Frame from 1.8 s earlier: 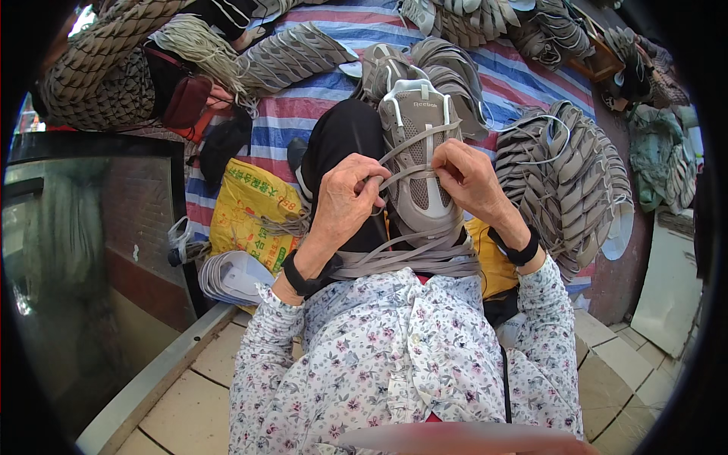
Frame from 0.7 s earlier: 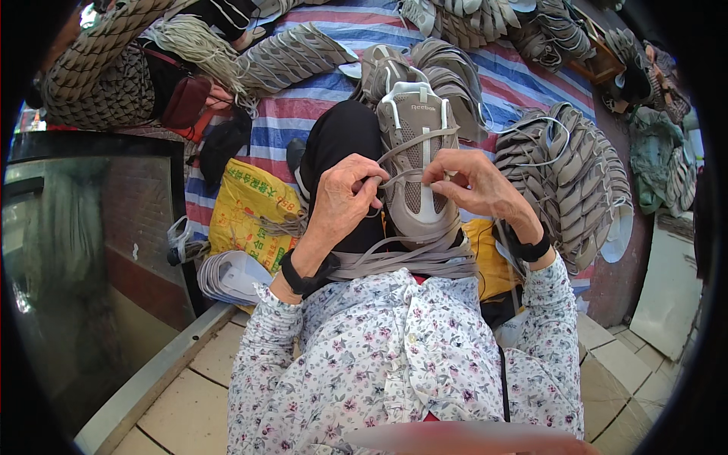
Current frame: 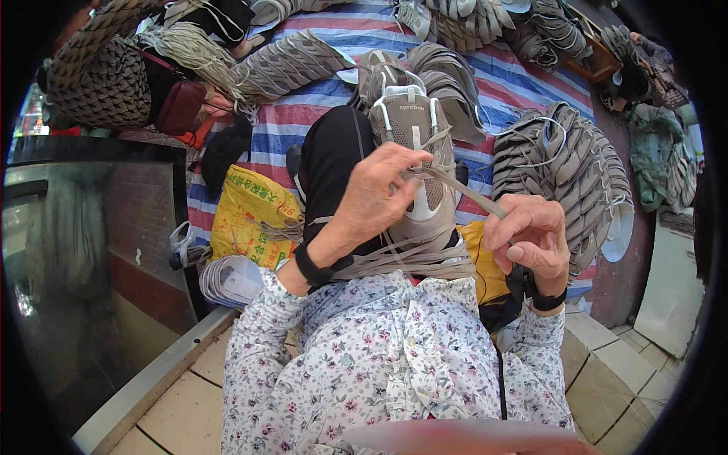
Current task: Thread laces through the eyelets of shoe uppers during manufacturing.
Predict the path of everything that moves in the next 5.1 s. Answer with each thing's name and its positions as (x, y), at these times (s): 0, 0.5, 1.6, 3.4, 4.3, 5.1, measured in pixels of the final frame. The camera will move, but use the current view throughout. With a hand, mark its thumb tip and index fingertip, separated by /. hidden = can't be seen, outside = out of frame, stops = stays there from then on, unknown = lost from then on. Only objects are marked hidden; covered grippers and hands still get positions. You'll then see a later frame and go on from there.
flat grey shoelace: (438, 174) (443, 183) (452, 198) (505, 147) hidden hidden
left hand: (412, 179)/(426, 163) (428, 197)/(430, 194) (440, 235)/(444, 249) unknown
right hand: (511, 257)/(491, 246) (499, 219)/(483, 213) (500, 403)/(498, 390) unknown

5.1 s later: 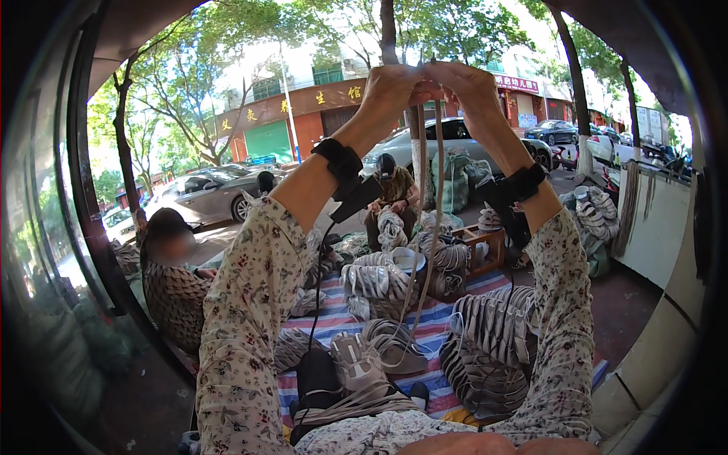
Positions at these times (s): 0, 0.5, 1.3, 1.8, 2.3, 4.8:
flat grey shoelace: (425, 227) (416, 233) (388, 250) (370, 278) (337, 301) (337, 305)
left hand: (424, 67)/(433, 79) (415, 97)/(424, 112) (388, 165)/(391, 169) (358, 283)/(364, 292) (327, 309)/(337, 314) (256, 203)/(262, 199)
right hand: (432, 68)/(427, 74) (425, 98)/(413, 95) (419, 134)/(410, 127) (413, 157)/(408, 154) (391, 192)/(387, 191) (357, 338)/(364, 345)

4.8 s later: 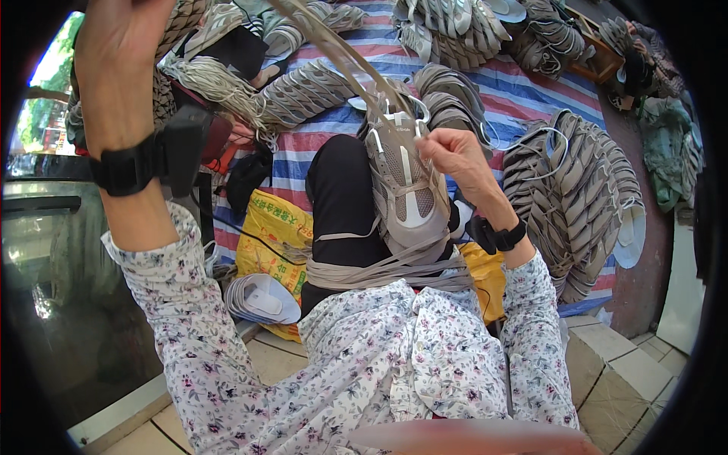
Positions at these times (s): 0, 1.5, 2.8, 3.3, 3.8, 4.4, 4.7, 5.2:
flat grey shoelace: (389, 114) (406, 182) (408, 191) (424, 187) (439, 192) (429, 210) (418, 190) (416, 195)
right hand: (415, 146)/(424, 163) (479, 168)/(473, 168) (413, 195)/(405, 188) (515, 178)/(517, 184) (515, 182)/(515, 177) (439, 213)/(440, 212) (450, 196)/(449, 192) (436, 189)/(438, 186)

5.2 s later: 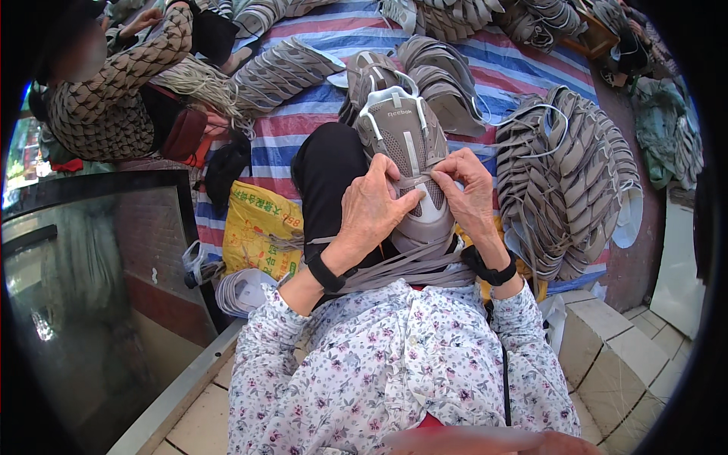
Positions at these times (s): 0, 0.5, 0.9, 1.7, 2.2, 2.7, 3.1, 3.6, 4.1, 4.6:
flat grey shoelace: (413, 182) (406, 187) (408, 187) (396, 187) (406, 189) (398, 182) stops
left hand: (417, 194)/(392, 179) (411, 201)/(386, 182) (412, 202)/(389, 183) (383, 186)/(382, 177) (385, 186)/(392, 201) (231, 204)/(240, 212) (178, 239)/(188, 243) (190, 238)/(198, 241) (188, 237)/(196, 241) (145, 266)/(153, 268)
right hand: (435, 174)/(437, 171) (421, 178)/(421, 176) (427, 178)/(428, 172) (416, 189)/(409, 181) (348, 276)/(349, 270) (465, 199)/(462, 188) (441, 179)/(442, 171) (434, 179)/(437, 176) stops

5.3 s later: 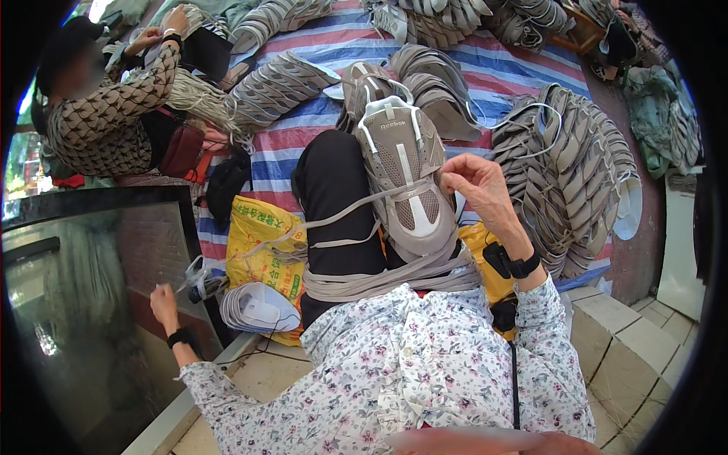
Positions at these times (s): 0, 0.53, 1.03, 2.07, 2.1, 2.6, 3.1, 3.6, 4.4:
grey mesh shoe upper with white trim: (407, 175) (407, 175) (407, 175) (407, 175) (407, 175) (407, 175) (407, 175) (407, 175) (424, 178)
flat grey shoelace: (392, 192) (404, 187) (354, 209) (304, 217) (306, 220) (353, 211) (379, 207) (399, 212) (424, 194)
left hand: (163, 287)/(163, 289) (376, 200)/(375, 203) (268, 210)/(269, 231) (260, 237)/(264, 241) (260, 238)/(264, 241) (254, 258)/(252, 259) (272, 271)/(272, 277) (396, 220)/(399, 200) (394, 197)/(394, 202)
right hand: (447, 177)/(443, 173) (454, 185)/(450, 183) (313, 190)/(276, 179) (273, 197)/(283, 214) (277, 193)/(287, 209) (452, 131)/(456, 137) (460, 137)/(463, 141) (405, 207)/(406, 206) (459, 183)/(455, 179)

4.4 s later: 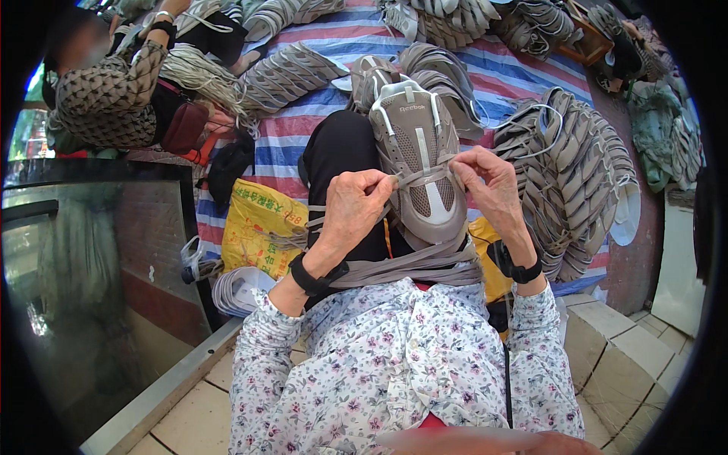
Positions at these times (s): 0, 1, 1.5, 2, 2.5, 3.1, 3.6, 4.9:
grey mesh shoe upper with white trim: (421, 162) (411, 160) (411, 149) (410, 152) (417, 148) (420, 162) (419, 156) (405, 161)
flat grey shoelace: (421, 176) (402, 188) (405, 194) (396, 159) (391, 182) (387, 171) (396, 171) (414, 163)
left hand: (391, 178)/(391, 184) (391, 183)/(384, 192) (403, 187)/(390, 197) (386, 159)/(381, 159) (390, 195)/(386, 180) (387, 191)/(387, 179) (389, 185)/(387, 178) (375, 184)/(384, 188)
right hand: (456, 167)/(452, 163) (414, 184)/(418, 180) (411, 184)/(415, 181) (407, 158)/(407, 154) (402, 177)/(397, 172) (391, 173)/(395, 173) (408, 171)/(405, 166) (489, 96)/(484, 95)

